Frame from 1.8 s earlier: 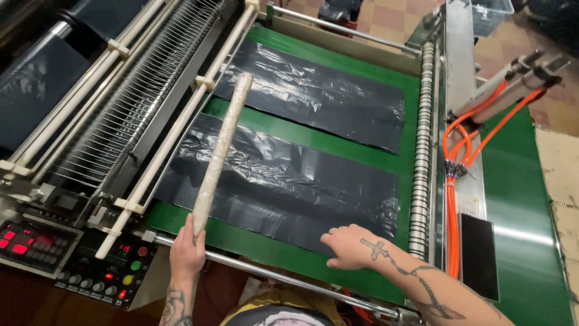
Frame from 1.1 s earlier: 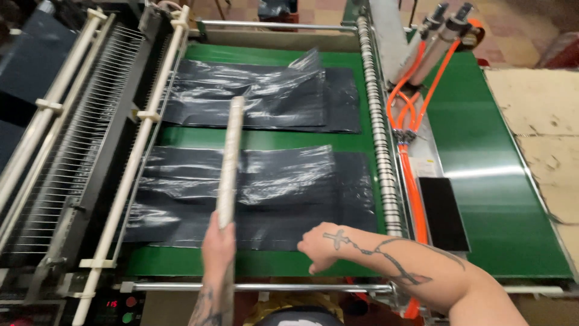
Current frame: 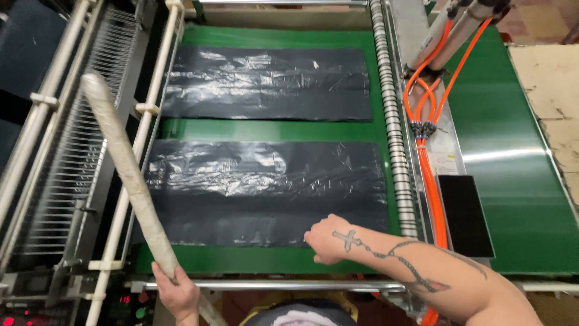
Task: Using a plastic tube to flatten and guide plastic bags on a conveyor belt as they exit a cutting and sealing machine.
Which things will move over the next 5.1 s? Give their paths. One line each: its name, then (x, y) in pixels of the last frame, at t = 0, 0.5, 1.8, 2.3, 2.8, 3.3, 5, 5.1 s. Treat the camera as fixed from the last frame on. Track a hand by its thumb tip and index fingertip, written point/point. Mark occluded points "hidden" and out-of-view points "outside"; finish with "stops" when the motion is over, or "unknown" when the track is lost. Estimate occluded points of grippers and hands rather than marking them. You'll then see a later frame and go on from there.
long whitish plastic tube: (141, 201) (203, 184) (168, 205) (294, 168) (156, 194) (160, 204) (158, 201) (175, 194)
left hand: (178, 269)/(153, 265) (213, 250)/(194, 237) (190, 270)/(168, 263) (278, 211)/(270, 194) (180, 265)/(158, 256) (178, 268)/(157, 260) (176, 271)/(161, 263) unknown
right hand: (314, 258)/(318, 244) (316, 256)/(317, 249) (310, 253)/(311, 247) (318, 261)/(310, 247) (317, 257)/(316, 246) (317, 256)/(315, 244) (313, 256)/(314, 244) (312, 254)/(312, 259)

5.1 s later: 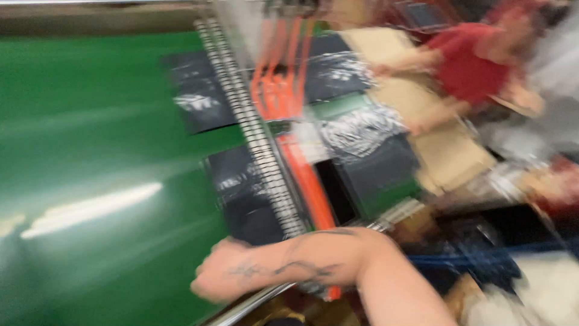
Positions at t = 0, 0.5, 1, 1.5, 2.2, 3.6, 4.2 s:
long whitish plastic tube: outside (63, 234) (131, 182) (122, 221) outside (88, 264) outside

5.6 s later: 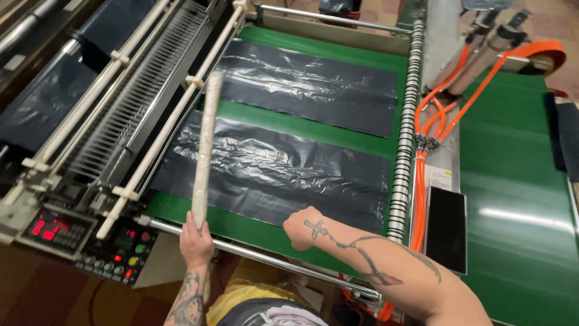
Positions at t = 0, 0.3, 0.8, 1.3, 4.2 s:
long whitish plastic tube: (204, 168) (195, 174) (326, 162) (203, 142) (328, 196)
left hand: (207, 222)/(190, 211) (202, 217)/(186, 208) (309, 198)/(301, 181) (205, 204)/(189, 193) (291, 237)/(295, 212)
right hand: (298, 239)/(302, 236) (290, 248)/(295, 235) (293, 249)/(301, 237) (293, 251)/(303, 246) (291, 254)/(296, 258)

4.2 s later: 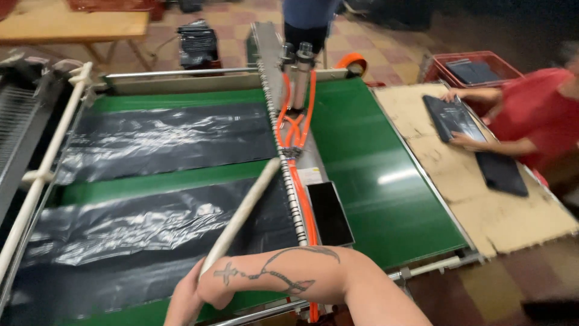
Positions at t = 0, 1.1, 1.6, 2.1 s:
long whitish plastic tube: (235, 225) (79, 229) (240, 219) (64, 241)
left hand: (213, 281)/(210, 256) (147, 259)/(134, 252) (224, 267)/(219, 249) (110, 304)/(78, 304)
right hand: (215, 297)/(223, 299) (219, 298)/(221, 302) (227, 307)/(221, 297) (223, 296)/(221, 285)

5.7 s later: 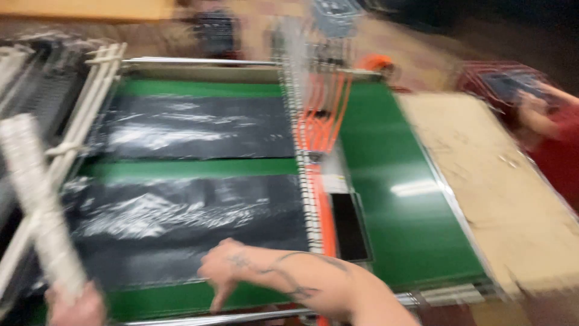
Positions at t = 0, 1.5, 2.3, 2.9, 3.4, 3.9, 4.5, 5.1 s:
long whitish plastic tube: (47, 226) (15, 272) (26, 255) (24, 276) (55, 265) (86, 226) (244, 208) (120, 244)
left hand: (92, 282)/(72, 289) outside outside/(49, 324) outside (78, 321)/(56, 314) (91, 277)/(74, 268) (224, 254)/(219, 230) (127, 323)/(105, 311)

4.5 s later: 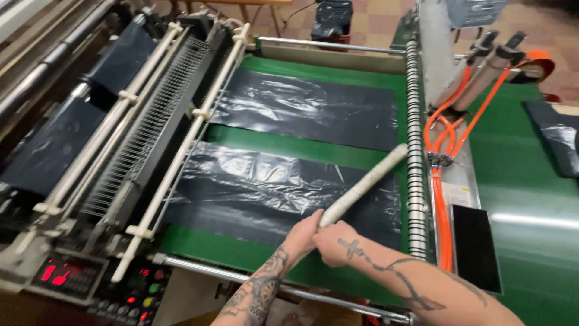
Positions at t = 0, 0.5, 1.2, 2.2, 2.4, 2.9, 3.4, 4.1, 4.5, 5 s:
long whitish plastic tube: (353, 195) (242, 196) (244, 203) (320, 204) (290, 202) (203, 210) (226, 186) (287, 191) (206, 193) (227, 178)
left hand: (326, 232)/(324, 209) (237, 263)/(223, 248) (235, 263)/(223, 247) (315, 212)/(314, 205) (261, 249)/(255, 228) (209, 244)/(194, 231) (231, 204)/(215, 194) (273, 233)/(264, 211) (213, 246)/(194, 233) (230, 214)/(215, 200)
right hand: (325, 255)/(324, 246) (322, 263)/(324, 249) (320, 263)/(322, 251) (323, 270)/(327, 260) (320, 268)/(321, 252) (321, 265)/(320, 245) (306, 271)/(306, 236) (328, 268)/(325, 241) (321, 264)/(321, 242) (321, 271)/(314, 244)

